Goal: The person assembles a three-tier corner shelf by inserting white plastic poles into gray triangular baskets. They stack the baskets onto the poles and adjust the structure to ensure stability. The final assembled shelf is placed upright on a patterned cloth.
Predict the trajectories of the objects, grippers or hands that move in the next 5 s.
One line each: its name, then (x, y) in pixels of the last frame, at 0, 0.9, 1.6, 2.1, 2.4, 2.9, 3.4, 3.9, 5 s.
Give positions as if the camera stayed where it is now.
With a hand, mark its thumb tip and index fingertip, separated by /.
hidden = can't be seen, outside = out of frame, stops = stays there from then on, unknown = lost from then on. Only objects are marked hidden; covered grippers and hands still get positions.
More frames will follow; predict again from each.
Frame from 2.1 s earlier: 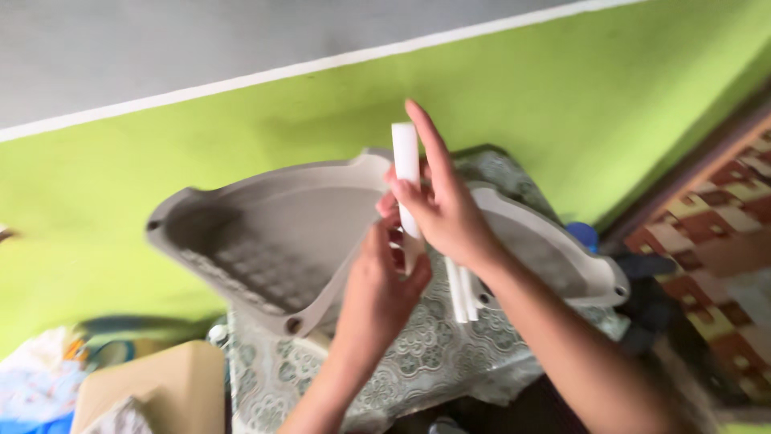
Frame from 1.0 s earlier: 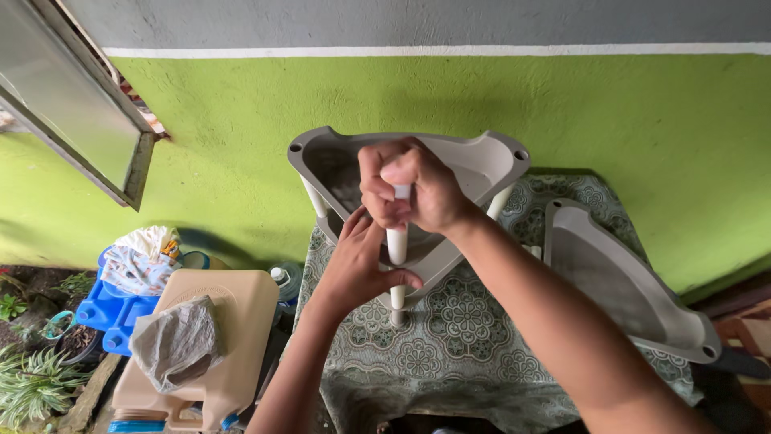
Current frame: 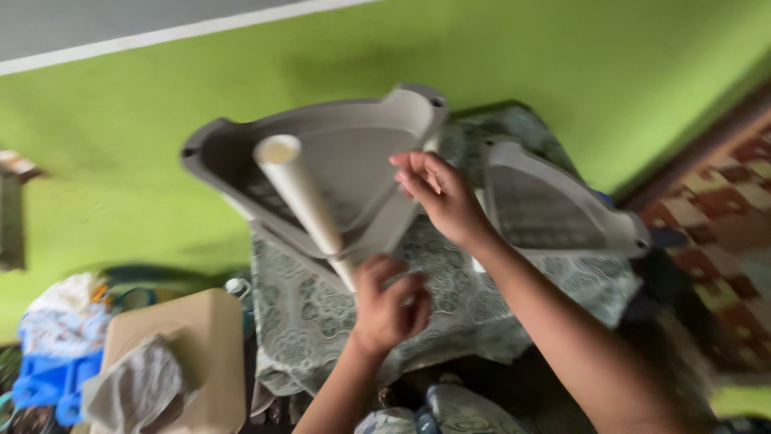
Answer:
white plastic pole: (477, 232) (485, 230) (499, 138) (493, 58) (499, 46) (492, 54) (471, 57) (466, 71) (502, 66)
white plastic pole: (498, 247) (498, 247) (498, 247) (498, 247) (498, 247) (498, 247) (498, 247) (498, 247) (486, 223)
left hand: (418, 288)/(417, 276) (485, 263)/(475, 256) (501, 214)/(479, 171) (347, 42)/(344, 7) (426, 129)/(429, 119) (442, 154)/(435, 112) (423, 135)/(437, 113) (417, 128)/(428, 116) (351, 304)/(345, 308)
right hand: (408, 177)/(397, 166) (499, 256)/(494, 240) (481, 122)/(507, 63) (476, 8)/outside outside (517, 1)/outside (484, 1)/outside (461, 8)/(457, 42) (478, 242)/(486, 222)

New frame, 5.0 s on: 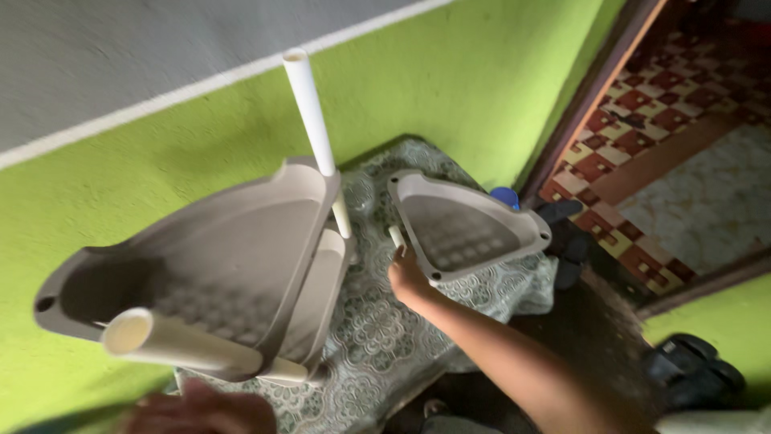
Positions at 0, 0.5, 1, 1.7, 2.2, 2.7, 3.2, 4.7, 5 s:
white plastic pole: (400, 247) (399, 275) (315, 49) (39, 177) (55, 200) (8, 250) outside (42, 269) (8, 269)
left hand: (250, 393)/(241, 401) (384, 303)/(378, 272) (354, 196)/(280, 142) (86, 296)/(48, 297) (114, 299)/(101, 284) (122, 295)/(106, 284) (123, 265)/(45, 266) outside/(13, 230) outside
right hand: (401, 267)/(402, 245) (398, 291)/(409, 257) (320, 125)/(309, 75) (70, 152)/(106, 42) (84, 183)/(94, 96) (36, 241)/outside (34, 273)/outside (172, 260)/(156, 265) (132, 265)/(124, 238)

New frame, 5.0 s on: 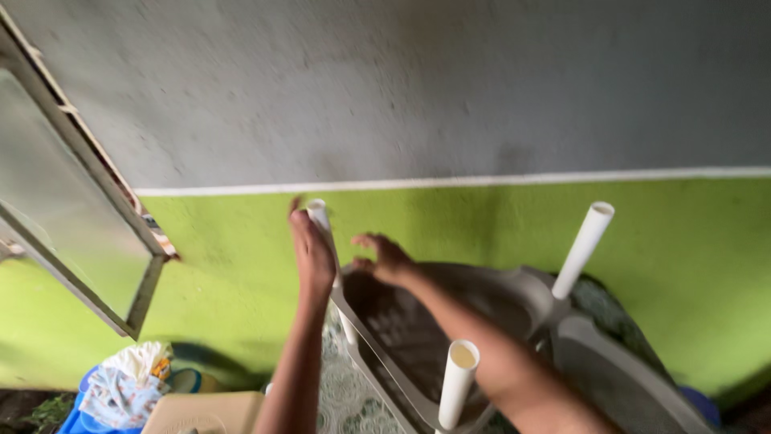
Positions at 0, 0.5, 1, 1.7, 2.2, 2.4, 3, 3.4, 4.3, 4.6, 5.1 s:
white plastic pole: (457, 385) (457, 385) (364, 340) (363, 227) (423, 195) stops
white plastic pole: (582, 251) (582, 251) (608, 284) (580, 429) (306, 346) stops
white plastic pole: (325, 241) (332, 230) (364, 201) (491, 186) (596, 255) stops
gray triangular basket: (614, 386) (614, 386) (614, 386) (614, 386) (614, 386) (614, 386) (614, 386) (662, 397) hidden hidden hidden
gray tiered corner shelf with white legs: (440, 332) (442, 316) (443, 336) (447, 341) (450, 323) (440, 327) (430, 333) (431, 333) (412, 344) stops
left hand: (301, 214)/(307, 202) (468, 399)/(451, 376) (389, 408)/(384, 384) (366, 275)/(365, 274) (321, 211)/(338, 207) (271, 333)/(238, 320) (437, 400)/(447, 379) (453, 402)/(449, 386) outside outside outside
right hand: (351, 265)/(356, 244) (481, 278)/(473, 270) (561, 276)/(545, 272) (512, 323)/(526, 304) (491, 361)/(493, 366) (474, 375)/(478, 384) (543, 400)/(565, 375) (559, 421)/(562, 413) outside outside outside

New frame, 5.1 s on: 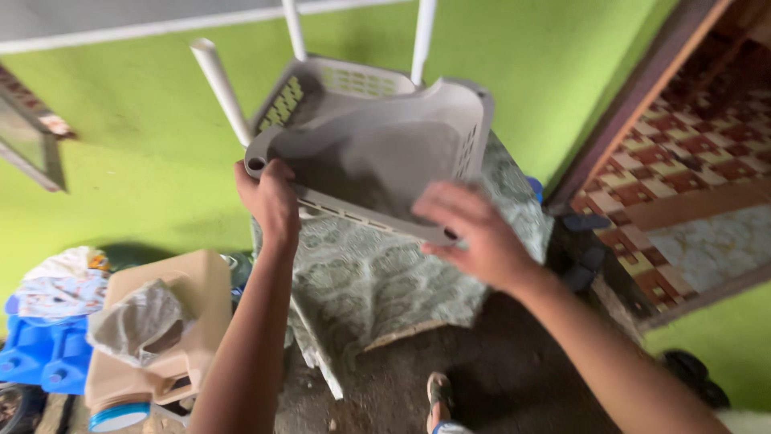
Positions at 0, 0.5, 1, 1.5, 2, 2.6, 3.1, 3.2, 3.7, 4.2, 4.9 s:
gray triangular basket: (379, 157) (354, 35) outside (337, 4) (325, 18) (325, 13) (330, 1) (329, 2) outside outside outside
left hand: (279, 165)/(268, 161) (181, 37)/(182, 41) outside/(175, 18) (172, 23)/(198, 34) (178, 25)/(204, 42) (159, 16)/(184, 28) (182, 38)/(200, 33) (188, 33)/(197, 28) outside outside outside
right hand: (425, 252)/(419, 209) outside outside outside outside outside outside outside outside outside outside

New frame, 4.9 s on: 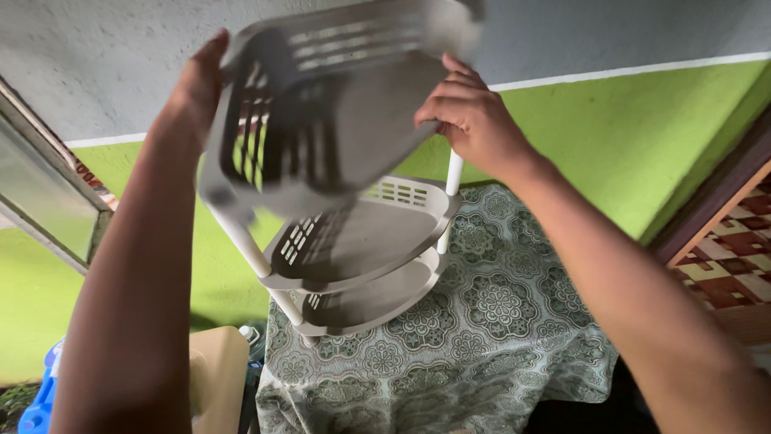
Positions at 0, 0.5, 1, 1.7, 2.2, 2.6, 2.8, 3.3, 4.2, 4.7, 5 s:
white plastic pole: (241, 239) (241, 239) (241, 239) (241, 239) (259, 238) (262, 197) (268, 191) (269, 189) (269, 189) (295, 231) (292, 226)
white plastic pole: (454, 169) (454, 169) (454, 169) (454, 169) (467, 155) (500, 186) (499, 186) (496, 178) (496, 168) (520, 166) (512, 177)
gray triangular basket: (331, 108) (348, 124) (356, 130) (356, 138) (353, 135) (372, 131) (374, 122) (358, 127) (358, 127) (403, 135) (399, 139)
gray tiered corner shelf with white legs: (359, 245) (359, 245) (359, 245) (359, 245) (365, 244) (380, 240) (376, 233) (415, 237) (415, 237) (405, 243) (399, 246)
left hand: (217, 30)/(261, 57) (193, 179)/(242, 169) (196, 176)/(247, 177) (217, 174)/(215, 168) (187, 166)/(196, 165) (204, 129)/(222, 114) (213, 121)/(224, 100) outside/(515, 3) (587, 53)/(557, 1) (294, 85)/(260, 48) (226, 169)/(261, 168)
right hand: (430, 118)/(421, 121) (424, 157)/(398, 150) (431, 167)/(405, 158) (415, 182)/(402, 170) (510, 108)/(490, 113) (544, 134)/(515, 140) (535, 143)/(501, 151) (523, 153)/(486, 176) (525, 148)/(490, 166) (538, 124)/(529, 115) (595, 61)/(596, 57)

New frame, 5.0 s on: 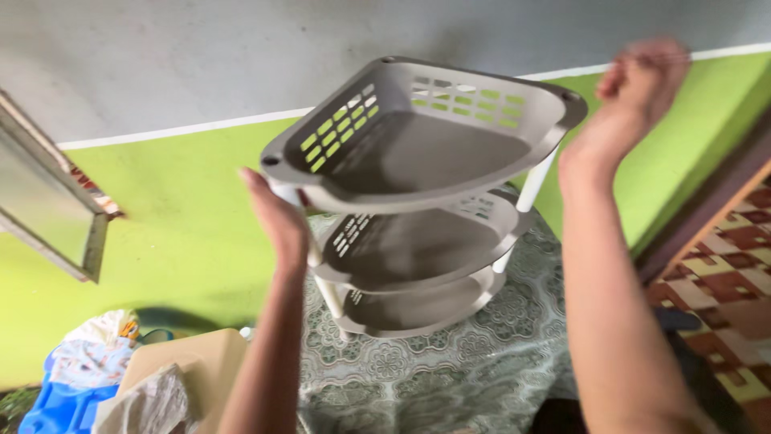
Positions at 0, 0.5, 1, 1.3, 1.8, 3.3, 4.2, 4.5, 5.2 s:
white plastic pole: hidden hidden hidden hidden (388, 167) (427, 216) (422, 230) (419, 234) (449, 214)
white plastic pole: (301, 227) (327, 214) (328, 213) (349, 236) (522, 273) (499, 140) (499, 140) (499, 140) (489, 136)
white plastic pole: (536, 178) (286, 163) (286, 163) (286, 163) (286, 163) (286, 163) (286, 163) (286, 163) (298, 168)
gray triangular basket: (416, 139) (457, 133) (457, 133) (462, 145) (484, 136) (384, 128) (384, 128) (384, 128) (393, 119)
gray tiered corner shelf with white legs: (416, 247) (420, 256) (420, 256) (433, 266) (455, 245) (377, 232) (377, 232) (383, 225) (387, 222)
left hand: (239, 169)/(272, 168) (299, 195)/(333, 203) (303, 195)/(337, 207) (330, 230)/(365, 237) (378, 142)/(385, 142) (445, 212)/(441, 231) (439, 232)/(430, 229) (431, 269)/(358, 254) (409, 238)/(373, 247)
right hand: (623, 62)/(623, 58) (235, 163)/(239, 107) (232, 141)/(246, 76) (324, 181)/(349, 108) (535, 214)/(492, 150) (351, 86)/(377, 41) (407, 114)/(397, 96) (505, 161)/(536, 130) (451, 212)/(447, 216)

